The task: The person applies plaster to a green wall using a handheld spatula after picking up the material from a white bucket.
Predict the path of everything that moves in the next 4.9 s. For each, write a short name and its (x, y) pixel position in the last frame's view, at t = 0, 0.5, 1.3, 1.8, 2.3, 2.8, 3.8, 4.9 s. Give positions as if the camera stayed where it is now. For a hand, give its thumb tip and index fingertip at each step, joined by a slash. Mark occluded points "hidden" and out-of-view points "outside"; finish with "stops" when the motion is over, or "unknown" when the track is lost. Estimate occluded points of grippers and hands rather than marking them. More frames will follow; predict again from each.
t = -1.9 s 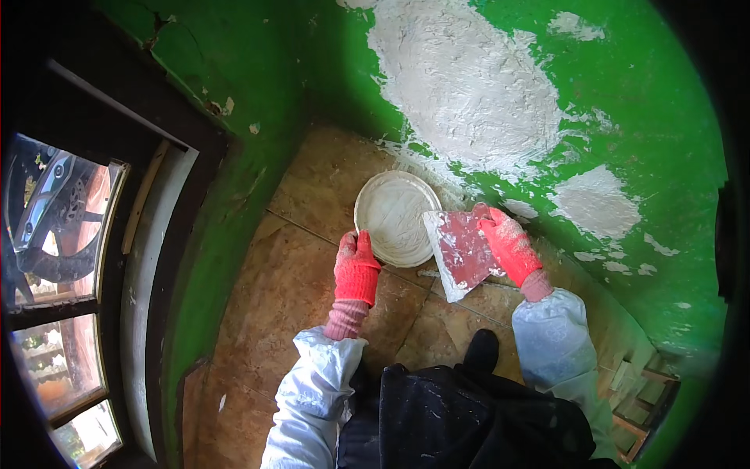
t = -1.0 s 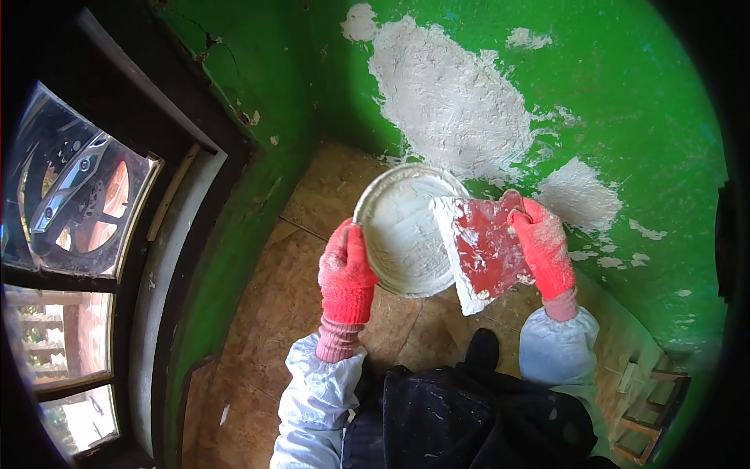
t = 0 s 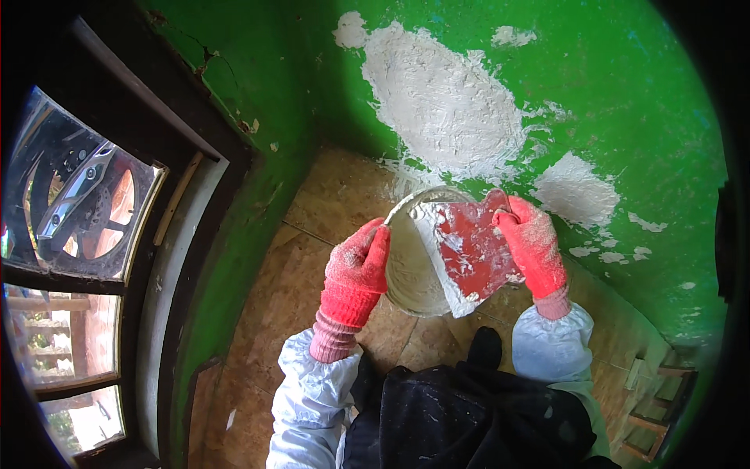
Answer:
round white plaster-covered lid: (431, 249) (407, 247) (409, 236) (416, 235) (400, 231) (400, 228) (412, 215) (424, 222)
red plaster spatula: (469, 249) (495, 241) (482, 256) (448, 281) (486, 255) (485, 257) (458, 284) (450, 273)
left hand: (386, 232)/(385, 227) (364, 211)/(359, 203) (371, 191)/(367, 188) (386, 191)/(381, 188) (364, 189)/(359, 188) (364, 183)/(359, 183) (363, 193)/(361, 194) (378, 224)/(384, 221)
right hand: (501, 213)/(496, 218) (529, 209)/(524, 210) (509, 225)/(502, 223) (467, 245)/(469, 242) (512, 223)/(506, 225) (507, 223)/(504, 225) (469, 247)/(473, 252) (470, 234)/(469, 238)

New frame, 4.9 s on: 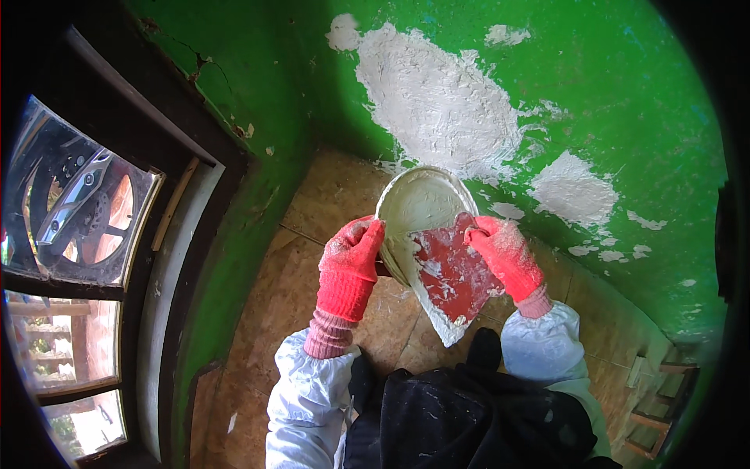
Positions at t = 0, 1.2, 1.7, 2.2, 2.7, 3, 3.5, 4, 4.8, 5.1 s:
round white plaster-covered lid: (425, 223) (431, 227) (430, 227) (429, 232) (430, 230) (425, 231) (433, 234) (427, 234) (419, 232) (409, 227)
red plaster spatula: (451, 274) (452, 262) (513, 222) (517, 158) (514, 148) (524, 154) (524, 129) (520, 128) (483, 124) (482, 213)
left hand: (379, 225)/(385, 223) (377, 236)/(387, 233) (374, 238)/(383, 235) (374, 242)/(385, 240) (376, 239)/(387, 237) (374, 242)/(382, 240) (382, 241)/(389, 240) (374, 243)/(384, 240) (368, 246)/(378, 243) (357, 241)/(366, 238)
right hand: (472, 235)/(471, 239) (499, 257)/(484, 238) (516, 227)/(519, 210) (509, 190)/(511, 208) (516, 185)/(522, 199) (525, 191)/(524, 194) (528, 178)/(536, 190) (528, 175)/(533, 182) (512, 160)/(521, 168) (509, 208)/(504, 196)

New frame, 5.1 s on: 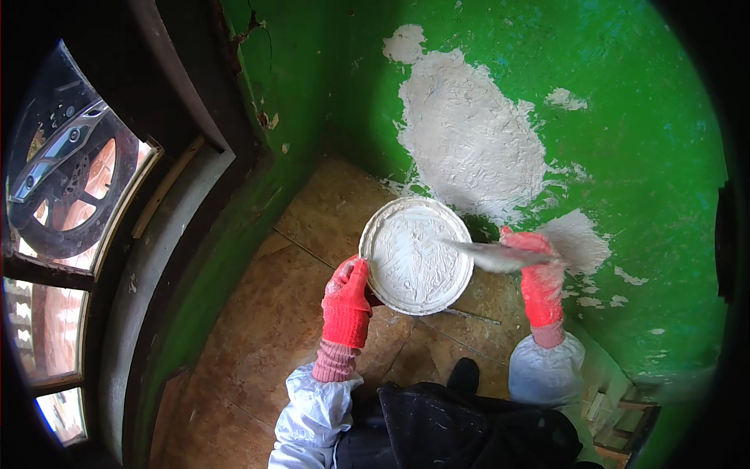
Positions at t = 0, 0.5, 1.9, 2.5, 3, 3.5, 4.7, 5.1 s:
round white plaster-covered lid: (416, 256) (424, 258) (398, 241) (405, 249) (413, 262) (410, 271) (407, 300) (412, 302)
red plaster spatula: (492, 254) (476, 283) (488, 308) (478, 301) (477, 301) (477, 295) (467, 279) (465, 271)
left hand: (361, 263)/(368, 259) (379, 270)/(381, 261) (356, 281)/(344, 267) (375, 297)/(367, 282) (380, 299)/(370, 282) (377, 295)/(366, 275) (370, 275)/(367, 266) (375, 273)/(374, 263)
right hand: (518, 253)/(517, 241) (516, 269)/(506, 253) (519, 298)/(524, 290) (506, 289)/(515, 278) (503, 280)/(511, 269) (501, 277)/(510, 267) (483, 280)/(491, 258) (484, 274)/(489, 250)

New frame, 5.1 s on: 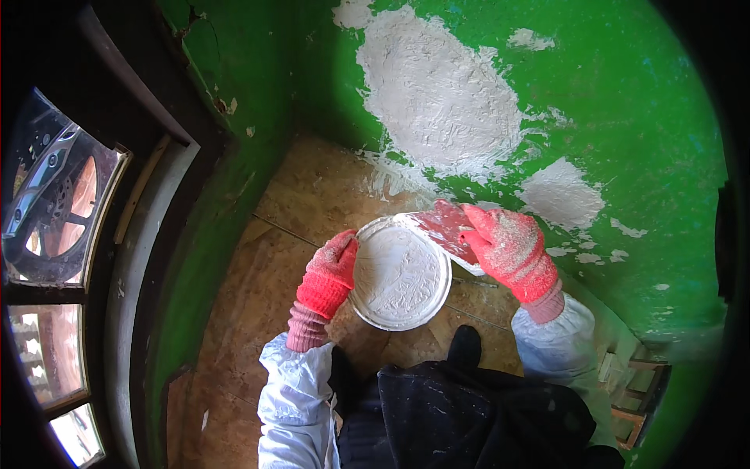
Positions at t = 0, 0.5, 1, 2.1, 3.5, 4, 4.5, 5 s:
round white plaster-covered lid: (397, 272) (399, 260) (394, 247) (409, 261) (396, 278) (399, 270) (399, 266) (402, 264)
red plaster spatula: (446, 232) (481, 233) (478, 250) (482, 237) (442, 253) (448, 251) (441, 252) (449, 246)
left hand: (355, 246)/(354, 236) (346, 237)/(346, 229) (339, 242)/(338, 233) (355, 245)/(352, 234) (360, 244)/(360, 238) (360, 237)/(359, 229) (363, 230)/(362, 220) (373, 217)/(373, 209)
right hand: (467, 234)/(469, 208) (505, 232)/(509, 208) (499, 251)/(506, 228) (509, 239)/(513, 214) (470, 269)/(468, 244) (467, 235)/(469, 215) (468, 231)/(470, 214) (478, 227)/(478, 212)

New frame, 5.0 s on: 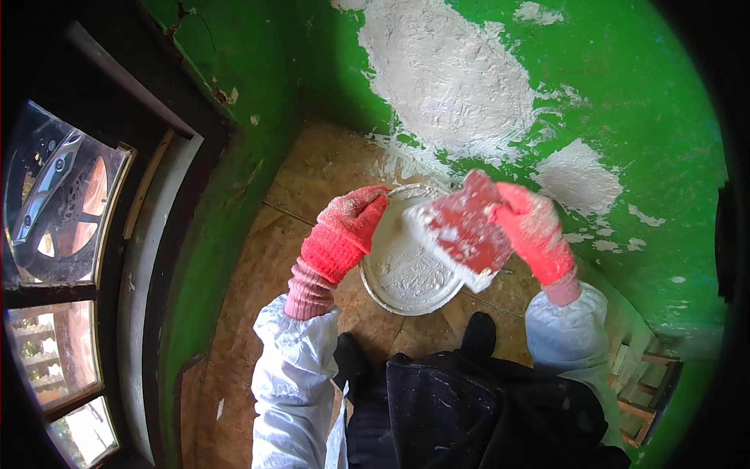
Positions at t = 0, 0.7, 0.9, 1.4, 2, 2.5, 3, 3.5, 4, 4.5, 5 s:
round white plaster-covered lid: (414, 249) (413, 241) (414, 237) (412, 233) (405, 232) (407, 232) (407, 230) (405, 230) (402, 215) stops
red plaster spatula: (463, 230) (472, 232) (443, 266) (481, 233) (466, 250) (458, 267) (489, 242) (512, 224) (464, 271) (450, 273) (488, 238)
left hand: (383, 201)/(383, 193) (378, 195)/(378, 188) (376, 192)/(376, 185) (374, 187)/(372, 182) (364, 187)/(362, 181) (365, 188)/(363, 180) (366, 186)/(365, 180) (368, 183)/(368, 177) (355, 178)/(355, 171) (362, 190)/(359, 182) (346, 205)/(346, 194)
right hand: (492, 211)/(492, 195) (502, 210)/(497, 195) (475, 241)/(468, 224) (509, 214)/(504, 196) (499, 229)/(494, 213) (491, 241)/(481, 227) (518, 216)/(512, 202) (537, 197)/(533, 184) (491, 240)/(486, 237) (473, 242)/(465, 233) (515, 218)/(511, 204)

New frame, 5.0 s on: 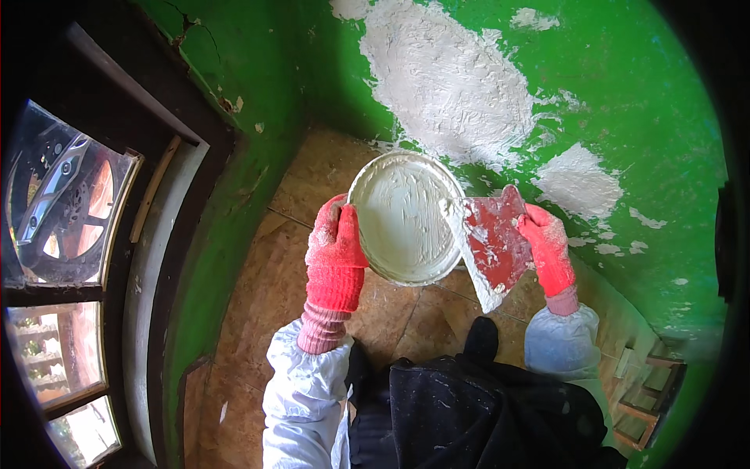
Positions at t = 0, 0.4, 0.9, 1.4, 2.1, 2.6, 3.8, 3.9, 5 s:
round white plaster-covered lid: (407, 218) (409, 220) (392, 232) (411, 242) (371, 242) (374, 237) (369, 237) (368, 238) (376, 250)
red plaster spatula: (490, 243) (456, 270) (474, 258) (472, 240) (441, 265) (437, 265) (450, 264) stops
left hand: (349, 211)/(349, 200) (354, 212)/(350, 200) (349, 211)/(346, 204) (359, 222)/(361, 212) (337, 208)/(331, 204) (345, 259)/(331, 257) (330, 243)/(326, 240) (328, 242)/(324, 238) (330, 236)/(327, 232)
right hand: (517, 223)/(513, 209) (484, 246)/(478, 237) (501, 237)/(495, 227) (501, 215)/(494, 207) (466, 245)/(461, 240) (460, 247)/(456, 242) (477, 247)/(474, 238) stops

